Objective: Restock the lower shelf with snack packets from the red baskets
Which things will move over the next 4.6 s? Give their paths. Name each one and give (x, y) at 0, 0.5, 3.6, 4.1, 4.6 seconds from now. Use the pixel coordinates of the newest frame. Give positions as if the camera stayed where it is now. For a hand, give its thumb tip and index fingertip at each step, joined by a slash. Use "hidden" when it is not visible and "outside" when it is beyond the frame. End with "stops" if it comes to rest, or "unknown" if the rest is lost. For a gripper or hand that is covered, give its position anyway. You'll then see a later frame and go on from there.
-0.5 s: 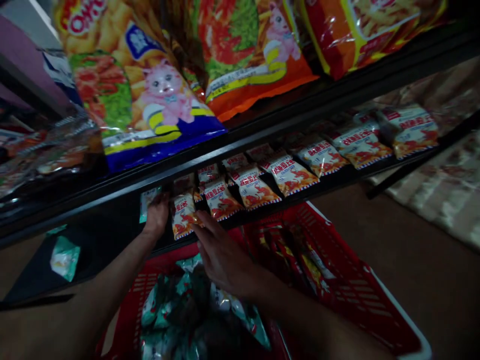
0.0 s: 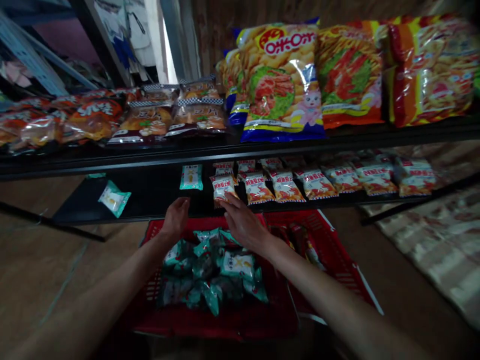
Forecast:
teal and white snack packet: (114, 198) (114, 198) (185, 243) (190, 241) (187, 239)
left hand: (188, 201)/(192, 201) (138, 261)/(145, 251) (148, 238)/(163, 231) (149, 232)/(158, 230) (153, 229)/(158, 226)
right hand: (227, 214)/(216, 203) (203, 225)/(200, 217) (185, 297)/(206, 288) (181, 287)/(202, 288) (183, 288)/(203, 290)

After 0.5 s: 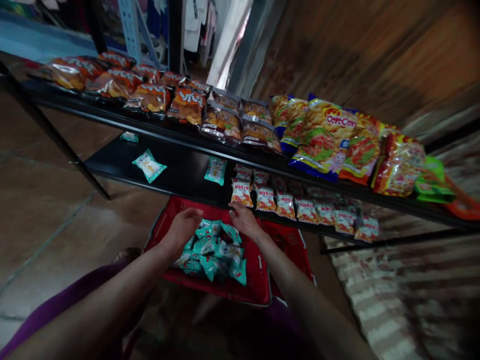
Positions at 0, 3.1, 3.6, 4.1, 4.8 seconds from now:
teal and white snack packet: (149, 165) (212, 219) (216, 219) stops
left hand: (203, 217)/(205, 213) (212, 205)/(216, 204) (214, 201)/(215, 202) (212, 200)/(213, 200) unknown
right hand: (231, 210)/(226, 204) (236, 247)/(241, 248) (229, 242)/(236, 248) (232, 242)/(237, 249) (237, 242)/(237, 245)

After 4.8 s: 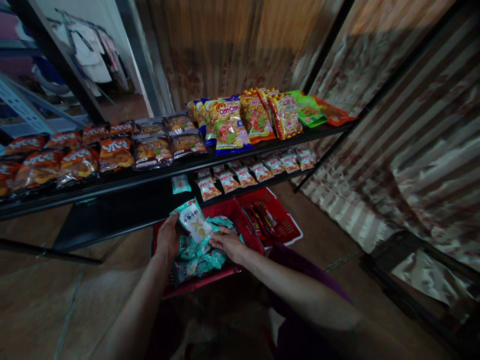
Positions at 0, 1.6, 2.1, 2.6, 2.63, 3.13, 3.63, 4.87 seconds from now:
teal and white snack packet: (194, 222) (210, 237) (217, 233) (211, 225) (211, 225) (215, 224) (216, 222) (197, 222)
right hand: (208, 233)/(213, 235) (214, 217)/(215, 217) (224, 214)/(226, 214) (224, 207)/(225, 210) (223, 207)/(224, 209) (219, 212)/(221, 213) (217, 215)/(216, 208) (207, 236)/(219, 236)

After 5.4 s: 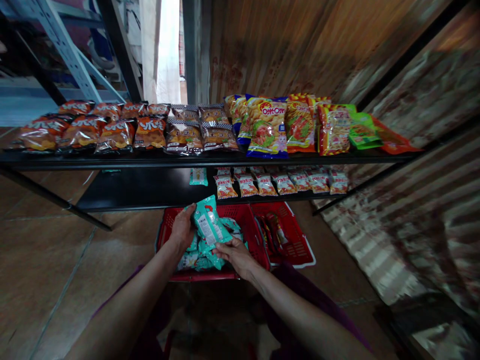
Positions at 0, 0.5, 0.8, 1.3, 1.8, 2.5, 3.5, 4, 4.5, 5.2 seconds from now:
teal and white snack packet: (211, 224) (209, 232) (218, 247) (225, 237) (219, 229) (228, 219) (224, 218) (228, 217) (225, 221) (211, 226)
left hand: (196, 204)/(194, 209) (201, 207)/(199, 211) (218, 217)/(214, 224) (228, 230)/(227, 230) (219, 224)/(218, 226) (222, 229)/(218, 232) (218, 241)/(220, 232) (227, 249)/(232, 239) (213, 216)/(212, 217) (210, 217)/(210, 219)
right hand: (215, 244)/(219, 244) (228, 224)/(223, 220) (227, 223)/(228, 224) (236, 217)/(239, 219) (233, 220)/(232, 219) (232, 222)/(234, 221) (225, 229)/(225, 217) (229, 224)/(231, 214) (231, 220)/(227, 222) (220, 236)/(223, 231)

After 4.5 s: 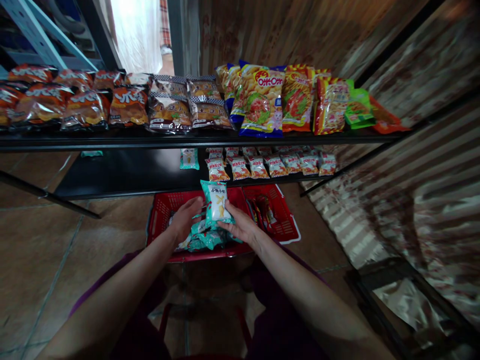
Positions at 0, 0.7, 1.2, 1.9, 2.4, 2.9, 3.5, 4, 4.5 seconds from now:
teal and white snack packet: (217, 203) (203, 208) (205, 213) (201, 209) (197, 210) (193, 210) (193, 184) (190, 169) (190, 165)
left hand: (204, 199)/(204, 200) (201, 200)/(201, 202) (198, 204)/(204, 203) (198, 199)/(196, 201) (201, 214)/(198, 205) (198, 217)/(192, 208) (195, 192)/(190, 182) (192, 175)/(186, 166) (191, 171)/(185, 163)
right hand: (223, 201)/(219, 204) (211, 218)/(215, 213) (213, 218)/(216, 214) (208, 220)/(212, 223) (204, 221)/(205, 224) (201, 222)/(202, 219) (199, 198)/(200, 196) (196, 179)/(195, 177) (196, 176)/(194, 175)

